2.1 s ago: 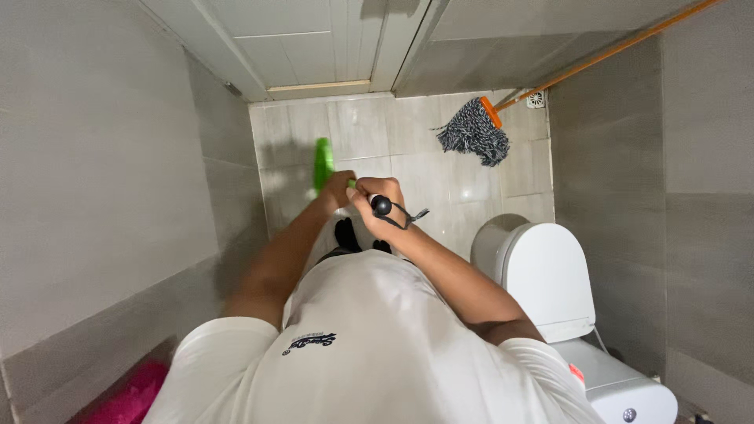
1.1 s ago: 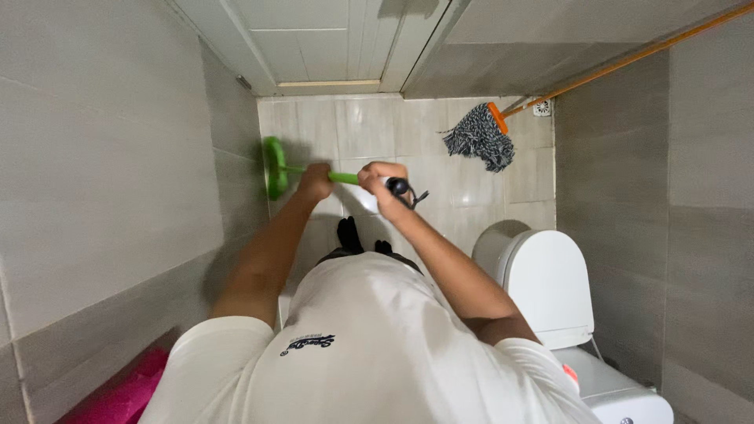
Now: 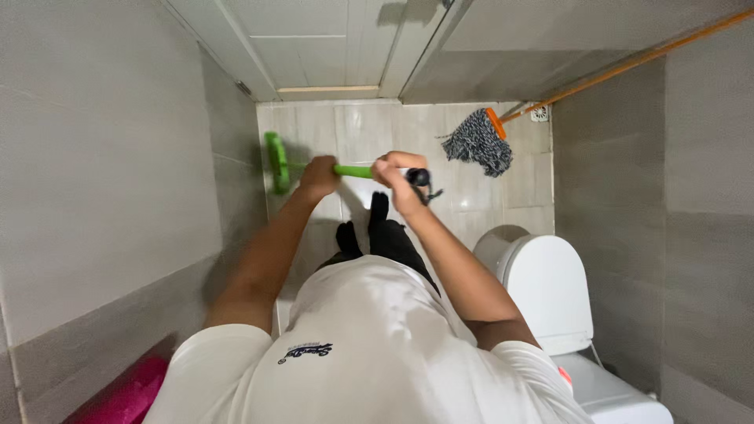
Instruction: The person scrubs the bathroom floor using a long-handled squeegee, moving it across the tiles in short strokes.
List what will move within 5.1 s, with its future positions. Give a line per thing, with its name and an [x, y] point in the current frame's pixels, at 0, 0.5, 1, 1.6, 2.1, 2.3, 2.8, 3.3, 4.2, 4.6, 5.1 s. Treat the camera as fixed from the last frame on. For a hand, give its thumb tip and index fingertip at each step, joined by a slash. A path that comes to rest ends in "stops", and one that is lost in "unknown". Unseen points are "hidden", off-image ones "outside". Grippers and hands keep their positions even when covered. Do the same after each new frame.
green long-handled squeegee: [342, 170] [335, 143] [383, 129] [345, 99] [417, 72] [393, 69] [350, 122] [355, 162] [397, 195] [408, 197] [441, 208]
left hand: [340, 171]/[337, 174] [371, 171]/[367, 164] [380, 148]/[376, 145] [372, 138]/[369, 132] [431, 122]/[422, 120] [411, 120]/[403, 111] [372, 154]/[354, 133] [368, 201]/[354, 193] [409, 225]/[415, 227] [456, 207]/[465, 219] [493, 241]/[495, 252]
right hand: [381, 165]/[388, 184] [362, 155]/[369, 168] [418, 102]/[427, 128] [381, 94]/[398, 110] [419, 93]/[435, 86] [411, 108]/[401, 77] [350, 168]/[329, 162] [358, 194]/[348, 190] [396, 191]/[385, 182] [425, 222]/[413, 218] [430, 204]/[414, 203]

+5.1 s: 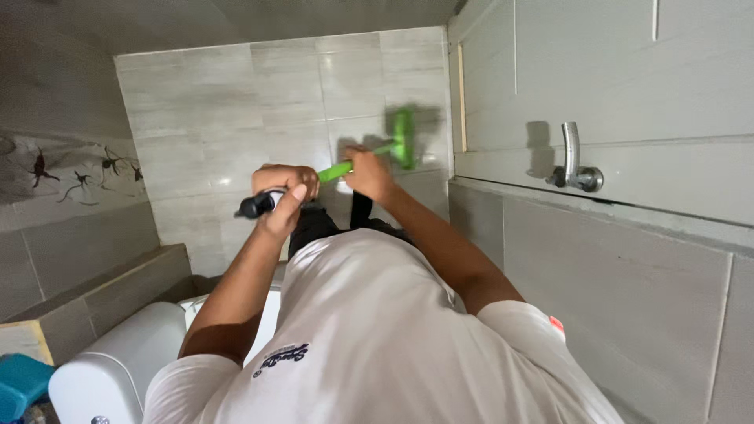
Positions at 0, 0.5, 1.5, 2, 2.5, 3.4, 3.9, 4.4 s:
green long-handled squeegee: [342, 168] [358, 180] [352, 208] [271, 202] [337, 210] [324, 202] [375, 175] [371, 141]
left hand: [303, 189]/[291, 203] [332, 191]/[328, 201] [324, 234]/[321, 237] [262, 267]/[255, 276] [286, 245]/[290, 242] [298, 260]/[285, 259] [366, 188]/[355, 195] [399, 212]/[376, 217]
right hand: [346, 176]/[346, 159] [361, 181]/[362, 173] [356, 199]/[361, 195] [271, 230]/[274, 219] [353, 199]/[355, 195] [327, 199]/[329, 195] [363, 173]/[367, 166] [351, 170]/[355, 170]

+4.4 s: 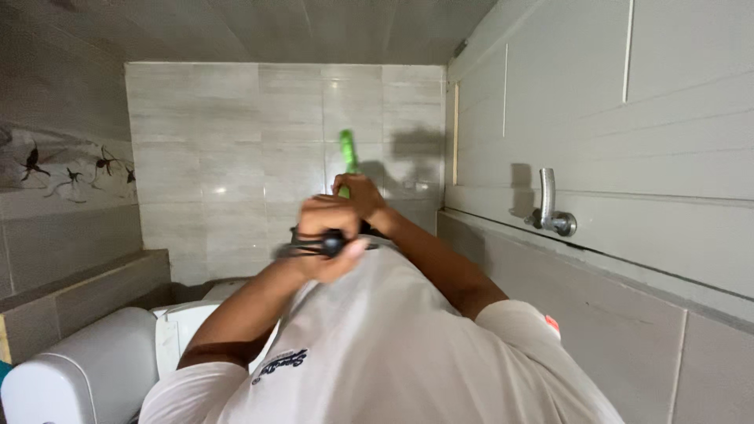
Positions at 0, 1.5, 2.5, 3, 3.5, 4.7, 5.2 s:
green long-handled squeegee: [350, 166] [369, 135] [362, 109] [307, 68] [358, 87] [359, 23] outside
left hand: [362, 238]/[342, 241] [326, 125]/[330, 146] [312, 85]/[315, 109] [307, 87]/[292, 97] [299, 56]/[305, 79] outside outside
right hand: [333, 192]/[337, 191] [374, 143]/[375, 143] [371, 122]/[373, 121] [303, 112]/[311, 115] [366, 102]/[369, 100] [351, 49]/[353, 43] [279, 56]/[284, 56]

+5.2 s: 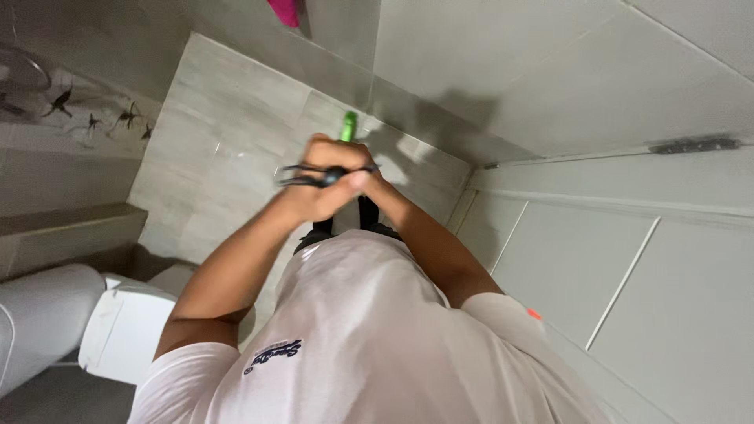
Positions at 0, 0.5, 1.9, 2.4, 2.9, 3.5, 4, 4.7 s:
green long-handled squeegee: [348, 134] [379, 172] [245, 303] [247, 311] [237, 269] [261, 286] [286, 213] [298, 235]
left hand: [362, 176]/[335, 183] [354, 147]/[343, 162] [266, 291]/[260, 289] [274, 286]/[270, 286] [295, 228]/[289, 228] [279, 267]/[274, 270] [320, 190]/[308, 192] [322, 223]/[309, 224]
right hand: [323, 160]/[328, 159] [379, 175]/[382, 175] [231, 316]/[233, 318] [217, 338]/[228, 339] [211, 324]/[232, 315] [239, 295]/[258, 290] [276, 251]/[288, 237] [282, 249]/[296, 243]

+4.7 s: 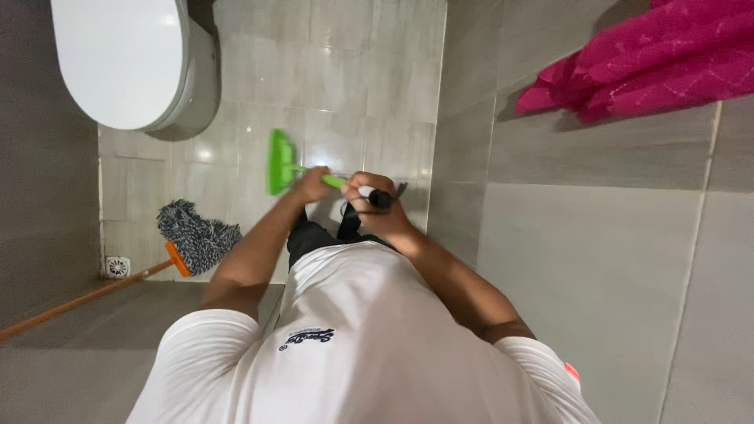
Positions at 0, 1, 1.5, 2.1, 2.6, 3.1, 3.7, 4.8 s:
green long-handled squeegee: [331, 180] [270, 210] [294, 198] [250, 225] [312, 223] [288, 244] [352, 243] [299, 149]
left hand: [337, 190]/[329, 177] [286, 210]/[279, 206] [334, 227]/[329, 222] [271, 218]/[269, 214] [353, 243]/[346, 232] [296, 238]/[286, 232] [381, 250]/[380, 241] [344, 188]/[347, 187]
right hand: [343, 189]/[351, 198] [264, 229]/[275, 236] [253, 262]/[265, 262] [235, 247]/[239, 257] [306, 277]/[323, 289] [311, 265]/[324, 280] [377, 309]/[380, 305] [272, 186]/[273, 188]

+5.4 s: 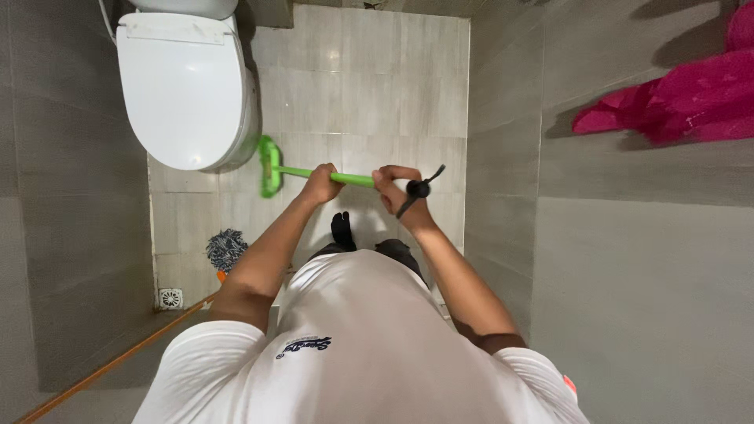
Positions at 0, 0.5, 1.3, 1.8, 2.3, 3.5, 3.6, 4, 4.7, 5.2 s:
green long-handled squeegee: [343, 178] [388, 150] [369, 141] [412, 107] [385, 99] [421, 35] [418, 31] [377, 30] outside outside
left hand: [344, 183]/[335, 180] [406, 187]/[401, 182] [376, 151]/[372, 141] [414, 138]/[408, 125] [385, 123]/[380, 119] [436, 84]/[431, 76] [437, 75]/[433, 68] [373, 62]/[359, 57] [414, 21]/[413, 18] [363, 29]/[363, 34]
right hand: [374, 174]/[381, 193] [372, 173]/[383, 188] [383, 128]/[397, 147] [429, 98]/[439, 112] [406, 83]/[425, 97] [445, 31]/[447, 34] [458, 22]/[461, 31] outside/[433, 9] outside outside

